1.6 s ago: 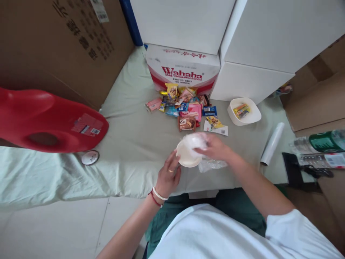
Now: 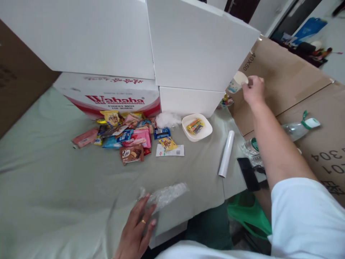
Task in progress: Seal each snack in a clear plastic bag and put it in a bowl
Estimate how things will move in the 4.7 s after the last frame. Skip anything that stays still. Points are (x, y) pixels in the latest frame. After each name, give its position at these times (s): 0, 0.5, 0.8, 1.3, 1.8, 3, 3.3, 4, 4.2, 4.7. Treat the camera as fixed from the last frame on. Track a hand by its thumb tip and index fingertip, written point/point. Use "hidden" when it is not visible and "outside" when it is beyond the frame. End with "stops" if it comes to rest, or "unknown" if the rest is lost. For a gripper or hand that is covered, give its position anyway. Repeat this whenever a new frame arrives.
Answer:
clear plastic bag: (166, 194) (160, 203) (157, 200) (151, 198) (164, 187) (157, 195) (156, 194) (143, 195) (138, 201) (134, 213)
left hand: (151, 218)/(156, 204) (138, 204)/(138, 203) (137, 207)/(134, 208) (115, 225)/(104, 216) (154, 212)/(155, 206) (146, 199)/(146, 200) (144, 203)/(142, 200) (84, 219)/(84, 221) (130, 216)/(132, 206) (91, 250)/(109, 236)
right hand: (241, 83)/(245, 81) (211, 188)/(211, 187) (163, 213)/(167, 204) (157, 198)/(170, 191) (161, 188)/(172, 176) (164, 187)/(169, 184) (165, 186)/(172, 176) (169, 185)/(172, 184) stops

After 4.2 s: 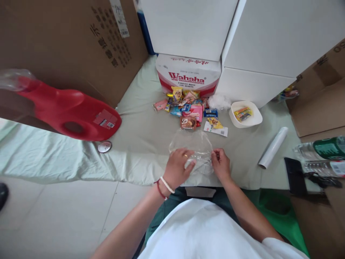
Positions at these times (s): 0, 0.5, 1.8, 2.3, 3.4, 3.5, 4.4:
clear plastic bag: (193, 152) (190, 157) (200, 154) (190, 153) (180, 157) stops
pink snack packet: (196, 113) (196, 113) (196, 113) (196, 113) (214, 110) (213, 126) (186, 156)
left hand: (188, 158)/(188, 154) (168, 166)/(175, 164) (189, 150)/(190, 139) (174, 151)/(173, 140) (176, 153)/(171, 141) (176, 154)/(172, 142) (173, 154)/(171, 142)
right hand: (212, 151)/(213, 152) (212, 152)/(212, 153) (221, 183)/(214, 170) (204, 179)/(196, 167) (211, 118)/(215, 115) (210, 129)/(213, 127) (188, 162)/(184, 148)

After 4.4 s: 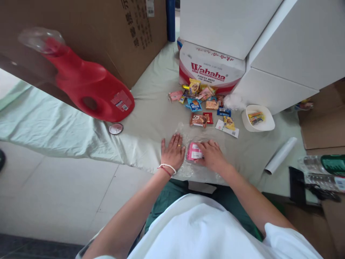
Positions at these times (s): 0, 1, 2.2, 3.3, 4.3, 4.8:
clear plastic bag: (198, 155) (198, 155) (201, 147) (201, 149) (207, 152) (205, 151)
left hand: (184, 147)/(183, 136) (180, 147)/(179, 135) (164, 144)/(168, 141) (193, 151)/(194, 146) (198, 150)/(197, 151) (198, 162)/(203, 151)
right hand: (197, 158)/(196, 143) (203, 160)/(202, 145) (213, 138)/(210, 135) (201, 155)/(192, 150) (203, 165)/(194, 158) (213, 148)/(212, 150)

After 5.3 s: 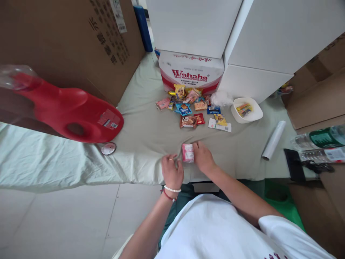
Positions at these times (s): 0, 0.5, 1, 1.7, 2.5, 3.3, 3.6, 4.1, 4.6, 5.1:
clear plastic bag: (188, 153) (205, 152) (264, 124) (257, 117) (250, 110) stops
pink snack packet: (188, 153) (205, 152) (264, 124) (257, 117) (250, 110) stops
clear plastic bag: hidden hidden hidden hidden (223, 149) (197, 141) (198, 144) (207, 150) (218, 153) (214, 156)
clear plastic bag: hidden hidden hidden hidden (231, 143) (233, 129) (234, 92) hidden hidden hidden
left hand: (181, 161)/(183, 156) (205, 163)/(211, 157) (192, 166)/(195, 160) (172, 158)/(172, 155) (212, 156)/(206, 151) (197, 142)/(195, 141) (197, 146)/(191, 147) (197, 152)/(194, 155) (215, 158)/(213, 155) (199, 156)/(193, 157)
right hand: (195, 150)/(193, 150) (214, 149)/(208, 150) (266, 122)/(265, 119) (239, 96)/(237, 98) (234, 149)/(236, 149) (234, 128)/(235, 125) (226, 95)/(231, 93) (218, 145)/(217, 146) (228, 146)/(226, 148) (232, 142)/(230, 143)

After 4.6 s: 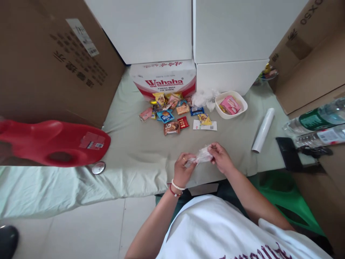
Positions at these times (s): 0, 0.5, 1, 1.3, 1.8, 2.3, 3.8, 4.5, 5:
clear plastic bag: (201, 156) (197, 157) (192, 156) (192, 158) (195, 155) (193, 155) (190, 163) (195, 158) (191, 154)
left hand: (197, 161)/(197, 158) (181, 163)/(177, 164) (177, 166)/(175, 168) (180, 167)/(172, 160) (181, 150)/(181, 153) (176, 152)/(176, 154) (182, 169)/(176, 155) (180, 156)/(181, 147) (184, 162)/(177, 150)
right hand: (208, 147)/(210, 149) (213, 142)/(214, 142) (198, 150)/(201, 144) (196, 149)/(197, 151) (208, 146)/(208, 153) (209, 146)/(209, 153) (205, 152)/(200, 152) (182, 184)/(176, 181) (188, 132)/(184, 131)

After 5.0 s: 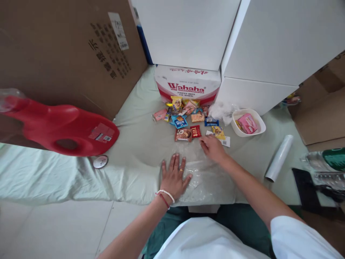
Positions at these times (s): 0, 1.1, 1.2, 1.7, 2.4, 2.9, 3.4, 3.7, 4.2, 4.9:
clear plastic bag: (205, 171) (199, 184) (199, 184) (199, 184) (199, 184) (199, 183) (194, 172) (191, 168) (193, 175) (202, 175)
brown snack packet: (183, 135) (200, 177) (198, 176) (219, 168) (195, 172) (195, 172) (195, 172) (193, 168) stops
left hand: (190, 175)/(185, 159) (188, 175)/(183, 159) (186, 175)/(182, 160) (185, 176)/(176, 160) (178, 184)/(182, 171) (171, 197)/(175, 196) (152, 167)/(152, 160) (189, 186)/(198, 171) (187, 185)/(196, 181) (180, 171)/(180, 170)
right hand: (201, 144)/(197, 141) (201, 171)/(199, 161) (201, 182)/(195, 169) (224, 174)/(218, 163) (225, 179)/(221, 166) (227, 192)/(224, 193) (209, 146)/(206, 145) (191, 149)/(188, 141) (196, 177)/(187, 176) (193, 180)/(184, 180)

